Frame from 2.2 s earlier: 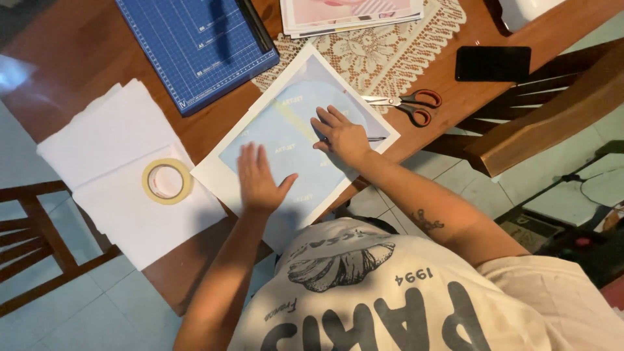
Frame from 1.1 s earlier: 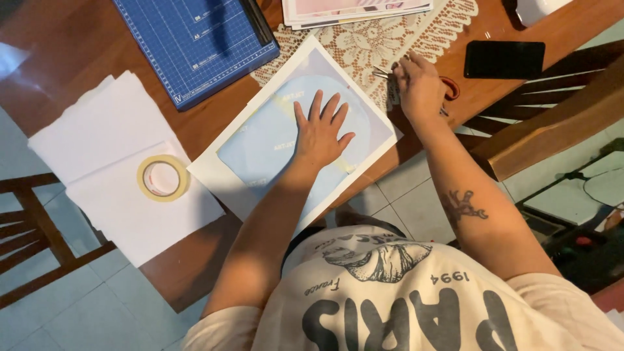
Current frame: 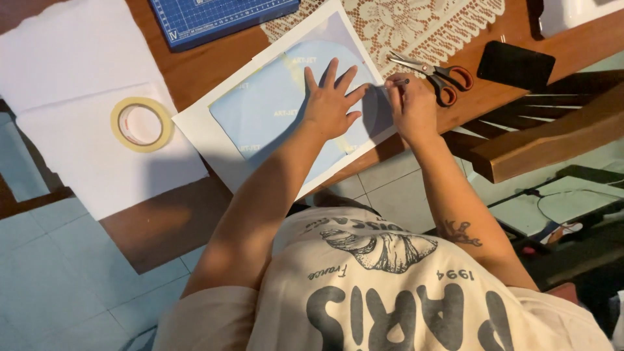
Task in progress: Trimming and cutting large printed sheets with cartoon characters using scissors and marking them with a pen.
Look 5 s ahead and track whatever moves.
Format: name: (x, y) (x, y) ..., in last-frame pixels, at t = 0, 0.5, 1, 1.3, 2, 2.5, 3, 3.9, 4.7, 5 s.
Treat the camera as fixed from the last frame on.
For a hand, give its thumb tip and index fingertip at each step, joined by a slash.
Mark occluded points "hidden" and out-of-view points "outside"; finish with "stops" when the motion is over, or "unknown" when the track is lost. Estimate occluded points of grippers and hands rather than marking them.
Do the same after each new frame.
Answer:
pen: (394, 84) (383, 73) (371, 54) (360, 45) (327, 30) (306, 33) (285, 44) (380, 70) (386, 89) (388, 101)
left hand: (361, 113)/(366, 86) (356, 113)/(358, 92) (352, 113)/(349, 91) (352, 114)/(343, 93) (350, 101)/(353, 75) (353, 102)/(351, 66) (352, 102)/(348, 62) (352, 102)/(359, 85) (360, 121)/(367, 83) (359, 136)/(368, 81)
right hand: (391, 83)/(391, 82) (382, 73)/(381, 71) (367, 55)/(367, 55) (359, 46)/(357, 45) (325, 30)/(327, 30) (302, 34)/(303, 35) (280, 44)/(281, 41) (382, 68)/(382, 64) (385, 89)/(386, 86) (386, 100)/(387, 98)

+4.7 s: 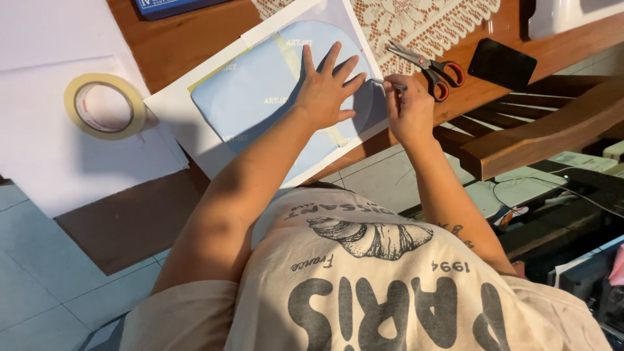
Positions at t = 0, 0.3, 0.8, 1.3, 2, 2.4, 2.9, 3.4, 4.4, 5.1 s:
printed sheet with cartoon dogs: (278, 96) (278, 96) (278, 96) (278, 96) (278, 96) (278, 96) (278, 96) (284, 102) (224, 60) (252, 89)
light blue rounded paper template: (279, 98) (279, 98) (279, 98) (279, 98) (280, 98) (282, 108) (362, 23) outside outside outside
pen: (388, 84) (389, 96) (384, 121) (374, 142) (379, 114) (365, 118) (471, 44) (478, 5) (447, 32) (447, 32)
scissors with black and red handles: (427, 65) (427, 65) (427, 65) (427, 65) (427, 65) (427, 65) (427, 65) (427, 65) (431, 73) (346, 160)
left hand: (356, 114)/(365, 74) (354, 130)/(365, 72) (353, 131)/(366, 71) (353, 132)/(365, 71) (325, 175)/(317, 119) (332, 172)/(320, 119) (271, 133)/(246, 102) (243, 92)/(198, 49) (174, 132)/(161, 119) (198, 140)/(194, 128)
right hand: (388, 84)/(387, 80) (387, 96)/(387, 93) (384, 122)/(383, 119) (378, 142)/(375, 142) (360, 103)/(364, 106) (361, 140)/(349, 119) (450, 42)/(454, 41) (482, 11)/(489, 15) (433, 104)/(446, 92) (329, 172)/(342, 173)

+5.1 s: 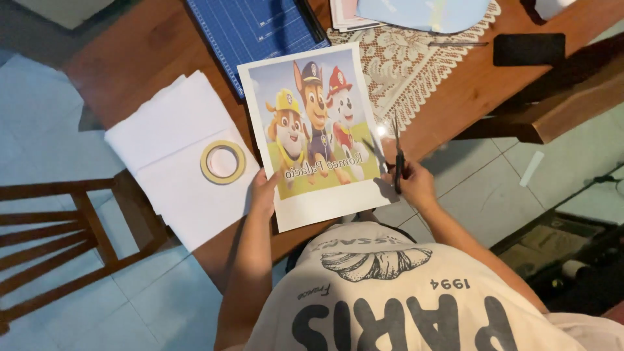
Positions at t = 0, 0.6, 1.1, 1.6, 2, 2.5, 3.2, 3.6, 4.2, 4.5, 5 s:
printed sheet with cartoon dogs: (314, 132) (354, 140) (403, 155) (508, 143) (612, 178) (549, 218) outside outside outside outside outside
scissors with black and red handles: (399, 158) (442, 195) (549, 199) outside outside outside outside outside outside outside outside
left hand: (282, 170)/(278, 164) (320, 173)/(325, 167) (359, 196)/(361, 187) (473, 243)/(490, 218) (556, 275)/(536, 263) (476, 250)/(477, 246) (614, 212)/outside outside outside outside outside
right hand: (387, 173)/(400, 173) (411, 192)/(424, 193) (511, 204)/(530, 195) outside outside (605, 329)/(597, 325) outside outside outside outside outside

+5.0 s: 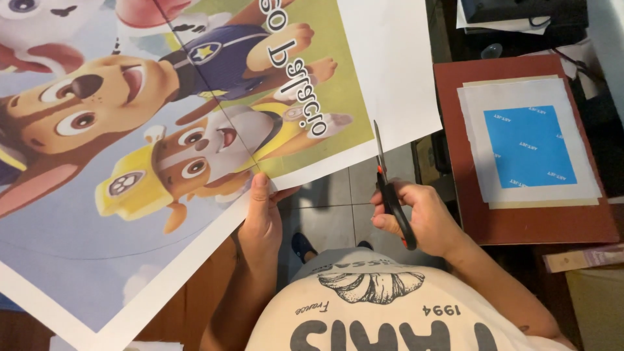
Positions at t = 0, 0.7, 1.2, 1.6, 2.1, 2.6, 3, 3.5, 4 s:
printed sheet with cartoon dogs: (171, 107) (174, 113) (173, 114) (173, 114) (178, 116) (179, 122) (182, 126) (186, 120) (185, 132)
scissors with black and red handles: (382, 177) (384, 181) (384, 181) (384, 181) (387, 184) (389, 192) (389, 194) (382, 192) (387, 189)
left hand: (253, 173)/(266, 155) (254, 177)/(267, 160) (253, 180)/(265, 161) (251, 180)/(262, 160) (257, 183)/(264, 161) (265, 193)/(270, 170) (264, 192)/(270, 170) (269, 195)/(253, 166) (276, 206)/(262, 179)
right hand: (370, 222)/(376, 206) (372, 227)/(380, 217) (373, 229)/(381, 218) (373, 226)/(380, 215) (376, 233)/(383, 219) (376, 235)/(385, 225) (375, 232)/(386, 234) (370, 225)/(380, 230) (374, 216)/(374, 212)

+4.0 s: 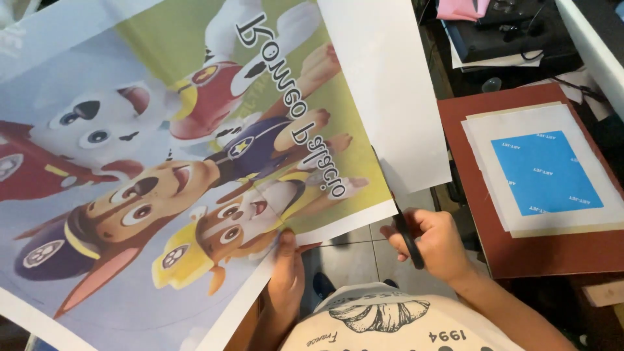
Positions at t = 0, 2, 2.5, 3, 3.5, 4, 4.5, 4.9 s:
printed sheet with cartoon dogs: (200, 171) hidden hidden (224, 200) (228, 197) (232, 196) (236, 194) (237, 193)
scissors with black and red handles: (397, 210) (389, 194) (382, 186) (383, 179) (385, 179) (385, 174) (385, 163) (388, 160)
right hand: (385, 237)/(385, 233) (370, 215)/(383, 212) (376, 208)/(369, 212) (365, 204)/(369, 206) (368, 202)/(367, 201) (372, 196)/(368, 195) (374, 181)/(386, 191) (371, 183)/(390, 189)

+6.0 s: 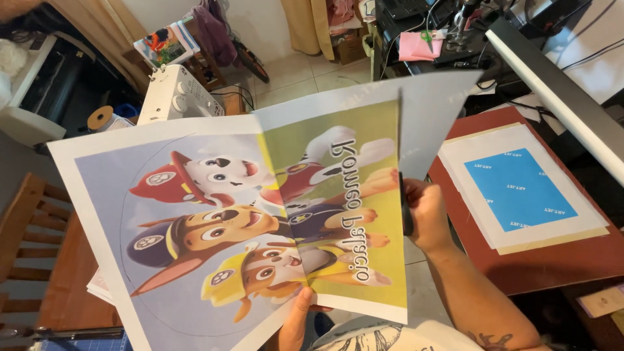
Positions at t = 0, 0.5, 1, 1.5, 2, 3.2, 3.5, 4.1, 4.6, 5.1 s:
printed sheet with cartoon dogs: (253, 214) (235, 211) (228, 189) (151, 210) (153, 222) (157, 225) (158, 222) (149, 223) (158, 226) (166, 233)
scissors with black and red handles: (402, 175) (401, 141) (404, 174) (373, 242) (365, 242) (365, 244) (365, 242) (362, 251) (362, 246) (360, 240)
left hand: (309, 286)/(308, 268) (278, 289)/(277, 263) (213, 261)/(219, 263) (111, 303)/(105, 277) (100, 313)/(90, 288) (103, 314)/(92, 290) (103, 313)/(91, 291) (102, 328)/(91, 298) (118, 325)/(109, 297) (128, 330)/(121, 298)
right hand: (381, 193)/(377, 193) (385, 181)/(389, 190) (350, 209)/(360, 189) (378, 280)/(374, 270) (376, 288)/(372, 273) (373, 293)/(372, 278) (373, 291)/(376, 274) (368, 294)/(381, 288) (363, 283)/(378, 282) (359, 271)/(365, 273)

